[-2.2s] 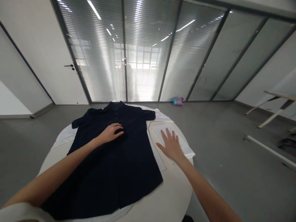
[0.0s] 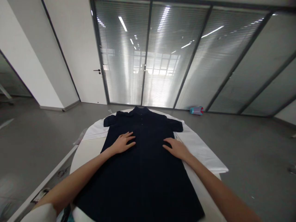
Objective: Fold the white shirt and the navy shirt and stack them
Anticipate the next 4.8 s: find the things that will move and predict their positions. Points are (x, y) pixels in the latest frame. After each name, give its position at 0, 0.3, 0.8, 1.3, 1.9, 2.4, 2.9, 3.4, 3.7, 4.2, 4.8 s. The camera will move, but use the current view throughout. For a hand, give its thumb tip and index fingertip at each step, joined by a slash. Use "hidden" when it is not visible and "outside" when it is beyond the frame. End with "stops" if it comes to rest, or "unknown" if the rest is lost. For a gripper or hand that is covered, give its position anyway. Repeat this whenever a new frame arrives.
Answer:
left hand: (134, 142)/(134, 135) (108, 122)/(105, 120) (108, 122)/(106, 119) (108, 123)/(106, 119) (108, 120)/(106, 116) (106, 121)/(101, 117) (106, 119)/(102, 115) unknown
right hand: (164, 143)/(164, 139) (180, 126)/(183, 128) (176, 122)/(177, 121) (155, 130)/(153, 129) (156, 131)/(154, 130) (156, 129)/(155, 129) (185, 126)/(188, 125) (159, 125)/(162, 121) (159, 125)/(162, 121) (175, 164)/(178, 164) (190, 196)/(201, 207)

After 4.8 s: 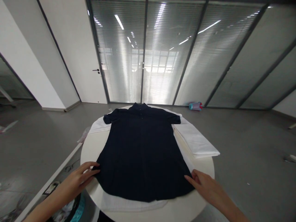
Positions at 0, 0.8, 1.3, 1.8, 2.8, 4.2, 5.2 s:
left hand: (92, 175)/(100, 171) (85, 182)/(96, 181) (84, 185)/(97, 179) (100, 191)/(116, 185) (105, 183)/(107, 174) (87, 188)/(92, 182) (135, 129)/(134, 124)
right hand: (186, 174)/(194, 183) (193, 179)/(190, 170) (194, 193)/(187, 174) (172, 207)/(164, 196) (187, 182)/(184, 178) (194, 179)/(191, 173) (151, 130)/(152, 124)

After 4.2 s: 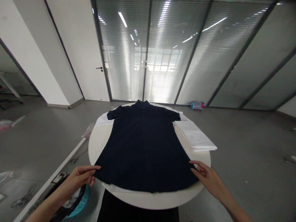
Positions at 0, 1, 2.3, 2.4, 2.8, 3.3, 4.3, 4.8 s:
left hand: (97, 171)/(100, 167) (137, 124)/(136, 120) unknown
right hand: (191, 167)/(189, 163) (153, 125)/(154, 120) (173, 114)/(177, 113) (173, 112)/(175, 111) (154, 121)/(154, 121) (155, 123)/(154, 123) (167, 106)/(161, 107) (165, 109)/(160, 109)

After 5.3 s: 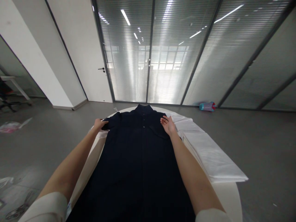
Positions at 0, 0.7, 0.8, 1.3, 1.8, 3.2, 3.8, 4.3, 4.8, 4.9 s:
navy short-sleeved shirt: (141, 158) (140, 157) (140, 158) (141, 158) (141, 156) (144, 154) (144, 154) (146, 157) (144, 160) (143, 169)
left hand: (110, 117)/(108, 118) (126, 135)/(131, 128) (125, 133)/(129, 128) (115, 125)/(115, 124) (130, 120)/(129, 116) (138, 114)/(141, 113) (143, 120)/(144, 116) (148, 119)/(149, 114) (172, 142)/(175, 141) (188, 176)/(195, 178)
right hand: (170, 117)/(164, 117) (135, 126)/(137, 122) (132, 126)/(134, 121) (135, 127)/(133, 125) (135, 128)/(133, 126) (147, 129)/(144, 126) (143, 120)/(146, 116) (165, 115)/(163, 116) (171, 130)/(175, 132) (171, 131)/(175, 132)

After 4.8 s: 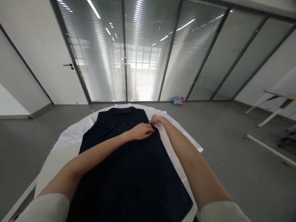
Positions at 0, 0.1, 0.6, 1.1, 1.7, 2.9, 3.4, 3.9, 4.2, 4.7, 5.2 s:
navy short-sleeved shirt: (127, 157) (127, 165) (127, 157) (126, 159) (117, 160) (111, 160) (113, 161) (117, 157) (116, 161) (112, 156) (114, 159)
left hand: (150, 133)/(152, 132) (163, 159)/(169, 159) (173, 199)/(183, 194) (182, 196)/(181, 195) (147, 221)/(149, 217) outside (116, 140)/(118, 137) (123, 126)/(121, 122) (133, 144)/(133, 139) (133, 199)/(140, 197) (95, 121)/(92, 122)

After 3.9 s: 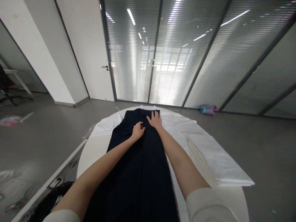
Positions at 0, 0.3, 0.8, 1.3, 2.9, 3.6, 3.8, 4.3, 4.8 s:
navy short-sleeved shirt: (139, 158) (138, 162) (137, 157) (138, 159) (138, 159) (138, 158) (138, 157) (147, 160) (145, 159)
left hand: (150, 129)/(148, 124) (158, 150)/(159, 144) (164, 214)/(170, 215) (124, 119)/(121, 119) unknown
right hand: (148, 116)/(153, 112) (146, 117)/(152, 113) (144, 118)/(147, 113) outside outside/(83, 218) (89, 209)/(83, 213) outside outside outside

